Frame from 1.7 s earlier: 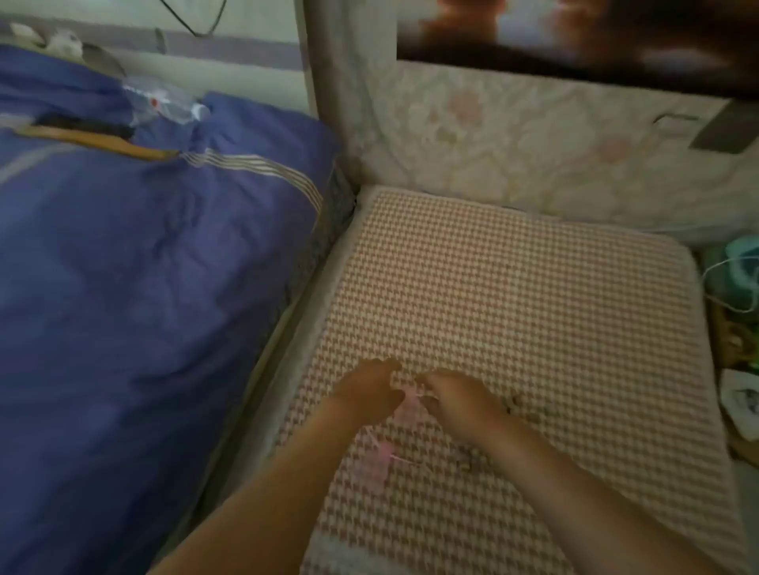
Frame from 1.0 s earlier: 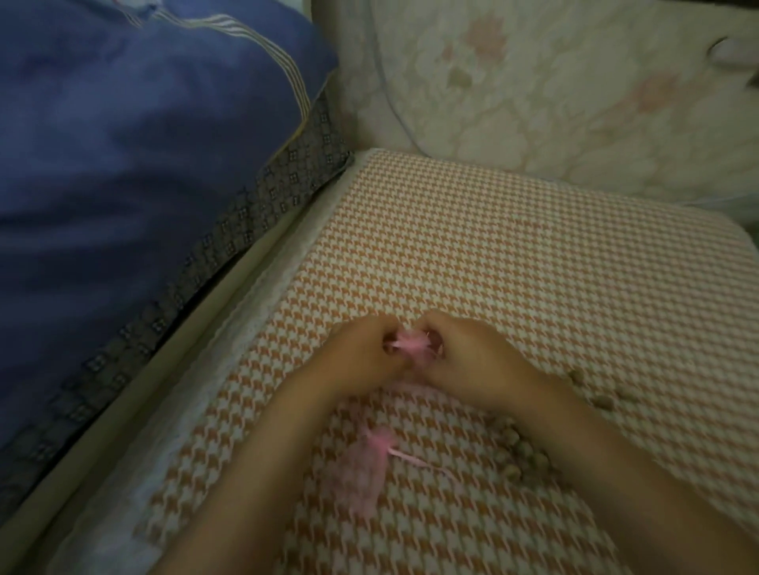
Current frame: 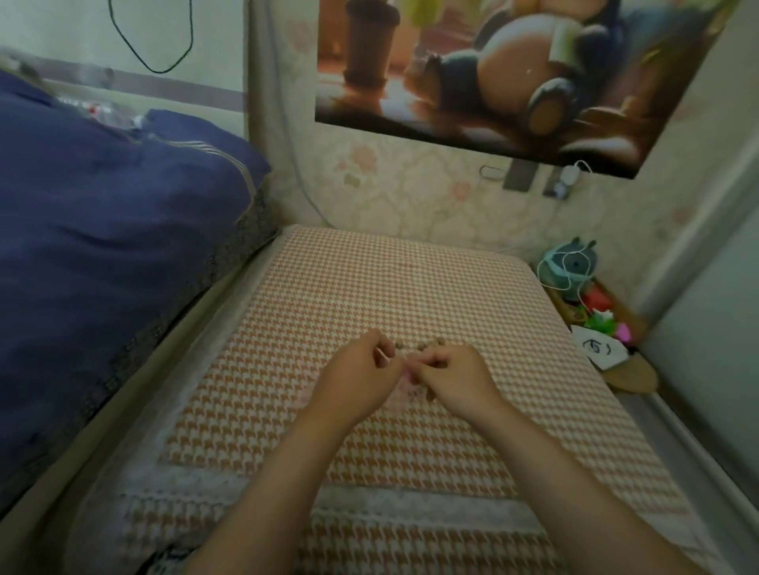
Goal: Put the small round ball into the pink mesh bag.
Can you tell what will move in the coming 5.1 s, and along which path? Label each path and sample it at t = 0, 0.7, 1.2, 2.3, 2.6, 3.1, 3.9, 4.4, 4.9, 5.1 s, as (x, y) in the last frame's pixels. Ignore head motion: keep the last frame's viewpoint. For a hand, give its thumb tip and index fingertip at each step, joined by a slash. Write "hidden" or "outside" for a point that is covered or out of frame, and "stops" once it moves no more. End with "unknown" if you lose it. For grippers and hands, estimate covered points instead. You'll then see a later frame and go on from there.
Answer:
pink mesh drawstring bag: (401, 387) (412, 376) (403, 401) (411, 405) (396, 396) (391, 364) (402, 376) (388, 386) (387, 374) (387, 374)
left hand: (403, 356)/(396, 359) (399, 359)/(400, 357) (396, 370)/(404, 366) (405, 386)/(395, 389) (395, 376)/(381, 384) (383, 355)/(388, 354) (398, 365)/(400, 364) (393, 355)/(400, 358) (383, 355)/(393, 347) (386, 353)/(395, 344)
right hand: (408, 362)/(403, 371) (407, 353)/(407, 350) (422, 380)/(423, 378) (410, 389)/(416, 388) (409, 376)/(398, 357) (419, 383)/(414, 379) (399, 360)/(391, 353) (405, 364)/(397, 360) (413, 384)/(408, 380) (417, 367)/(415, 364)

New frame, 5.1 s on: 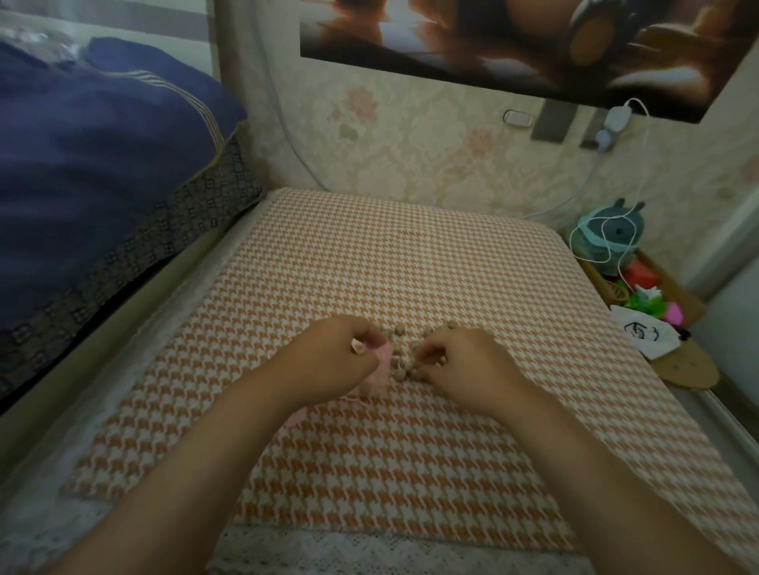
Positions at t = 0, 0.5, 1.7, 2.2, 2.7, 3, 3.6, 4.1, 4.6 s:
pink mesh drawstring bag: (375, 373) (386, 380) (440, 382) (441, 388) (436, 381) (434, 382) (436, 386) (437, 380) (420, 378)
left hand: (374, 345)/(387, 333) (393, 357)/(404, 345) (410, 355)/(410, 346) (453, 352)/(455, 349) (397, 347)/(404, 334) (389, 357)/(406, 356) (457, 350)/(454, 344) (433, 350)/(441, 345) (420, 349)/(428, 346)
right hand: (418, 362)/(414, 357) (387, 356)/(385, 348) (459, 352)/(474, 380) (456, 352)/(463, 378) (454, 349)/(468, 376) (450, 351)/(461, 375) (455, 354)/(457, 372) (466, 337)/(448, 336) (456, 374)/(449, 369)

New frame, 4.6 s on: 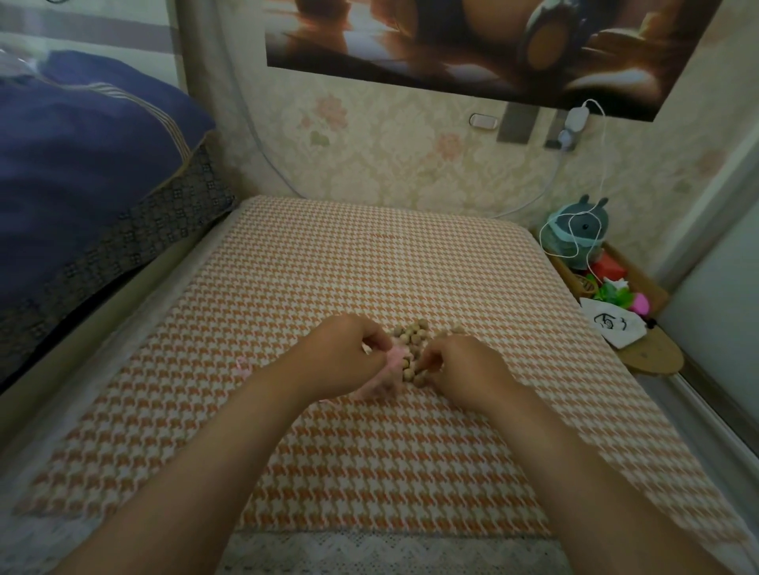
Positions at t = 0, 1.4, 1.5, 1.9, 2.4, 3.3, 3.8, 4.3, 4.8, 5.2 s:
pink mesh drawstring bag: (384, 375) (380, 370) (379, 370) (376, 374) (375, 371) (373, 372) (378, 366) (415, 367) (414, 365) (420, 374)
left hand: (384, 347)/(392, 343) (379, 344)/(389, 331) (379, 346)/(391, 331) (382, 348)/(392, 342) (380, 344)/(388, 329) (371, 343)/(388, 339) (370, 334)/(385, 323) (371, 366)/(388, 360) (416, 314)/(414, 308) (436, 340)/(436, 335)
right hand: (425, 370)/(418, 366) (419, 371)/(412, 374) (416, 359)/(412, 360) (375, 338)/(374, 334) (409, 355)/(403, 350) (375, 334)/(375, 329) (411, 346)/(393, 351) (444, 342)/(428, 351) (428, 336)/(438, 356) (438, 347)/(432, 354)

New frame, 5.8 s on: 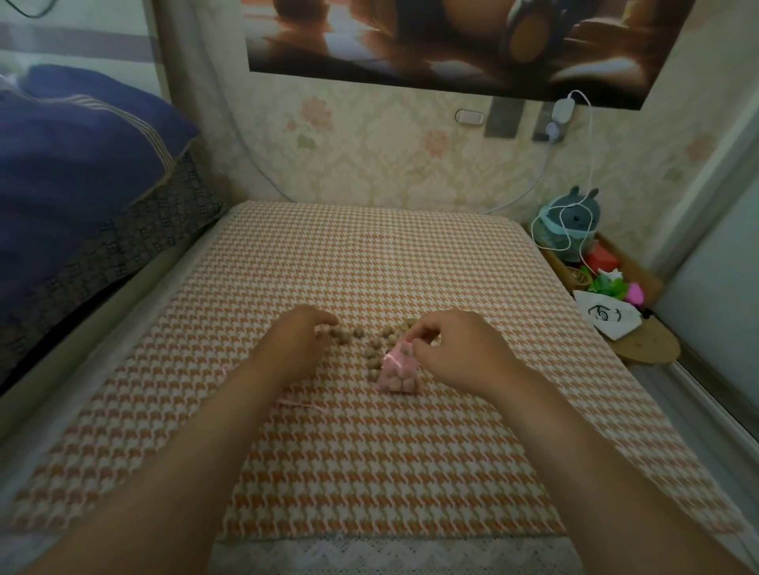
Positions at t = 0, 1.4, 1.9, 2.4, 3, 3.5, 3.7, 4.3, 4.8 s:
small round wooden ball: (336, 332) hidden (356, 332) hidden hidden hidden hidden hidden hidden
left hand: (323, 333)/(334, 322) (401, 323)/(402, 319) (349, 333)/(357, 327) (397, 311)/(398, 303) (410, 329)/(411, 324) (357, 340)/(368, 330) (361, 337)/(369, 328) (424, 341)/(423, 332) (405, 330)/(405, 344)
right hand: (413, 341)/(403, 344) (418, 342)/(401, 335) (412, 337)/(397, 336) (414, 340)/(396, 336) (417, 338)/(401, 337) (413, 338)/(399, 336) (409, 340)/(398, 336) (421, 348)/(416, 354) (418, 342)/(393, 341)

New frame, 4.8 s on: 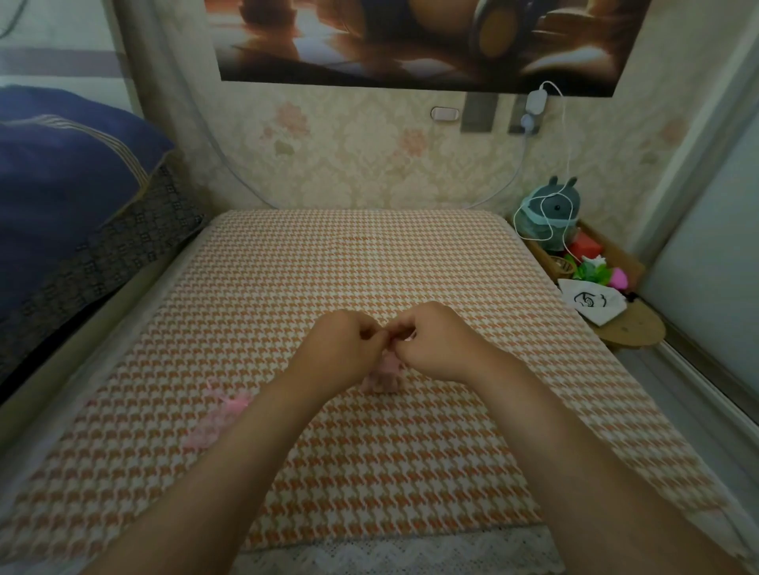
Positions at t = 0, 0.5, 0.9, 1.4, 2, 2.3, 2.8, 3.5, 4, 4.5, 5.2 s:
pink mesh drawstring bag: (384, 372) (326, 364) (310, 374) (304, 375) (306, 372) (305, 372) (304, 373) (316, 384) (323, 379) (321, 379) (319, 372)
left hand: (385, 330)/(386, 345) (318, 324)/(312, 344) (309, 343)/(319, 339) (302, 340)/(315, 336) (300, 343)/(315, 335) (300, 342)/(316, 336) (295, 336)/(315, 338) (312, 345)/(329, 343) (315, 347)/(332, 344) (311, 347)/(329, 343) (330, 390)/(336, 345)
right hand: (398, 342)/(374, 342) (375, 335)/(361, 333) (375, 366)/(370, 376) (302, 338)/(297, 332) (349, 364)/(342, 358) (346, 369)/(344, 366) (299, 339)/(302, 333) (324, 349)/(314, 356) (354, 361)/(345, 355) (340, 321)/(341, 317) (321, 362)/(320, 361)

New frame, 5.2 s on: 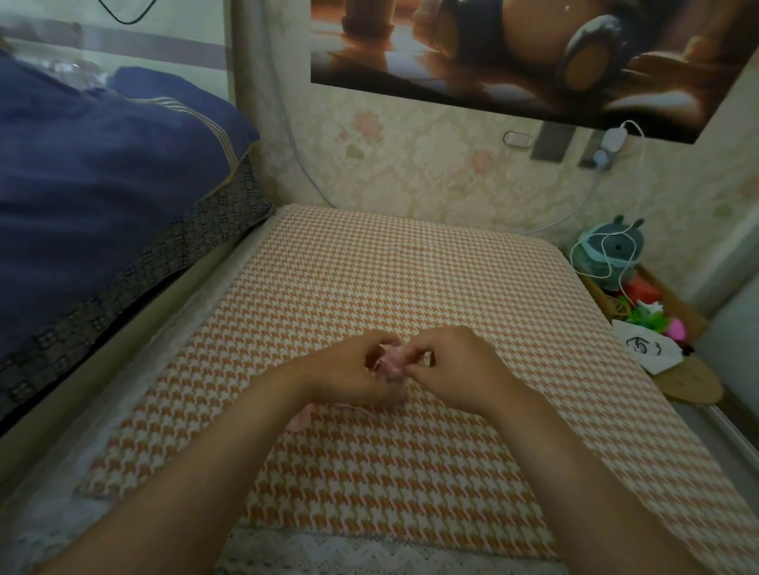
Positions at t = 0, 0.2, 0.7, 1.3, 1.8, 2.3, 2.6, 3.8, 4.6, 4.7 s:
pink mesh drawstring bag: (391, 373) (400, 379) (398, 378) (400, 378) (396, 388) (394, 390) (391, 396) (396, 389) (393, 397) (392, 389)
small round wooden ball: hidden hidden hidden hidden (439, 365) (423, 334) hidden hidden hidden hidden
left hand: (403, 393)/(407, 350) (403, 398)/(402, 364) (413, 408)/(408, 382) (413, 392)/(419, 345) (398, 350)/(406, 359) (387, 360)/(410, 355) (387, 359)/(411, 359) (389, 358)/(410, 356) (405, 381)/(412, 340) (406, 408)/(415, 358)
right hand: (397, 364)/(394, 363) (401, 364)/(395, 363) (403, 365)/(397, 366) (426, 339)/(413, 337) (449, 369)/(435, 366) (420, 336)/(423, 330) (395, 361)/(397, 357) (410, 342)/(416, 338) (401, 374)/(400, 372) (403, 377)/(397, 374)

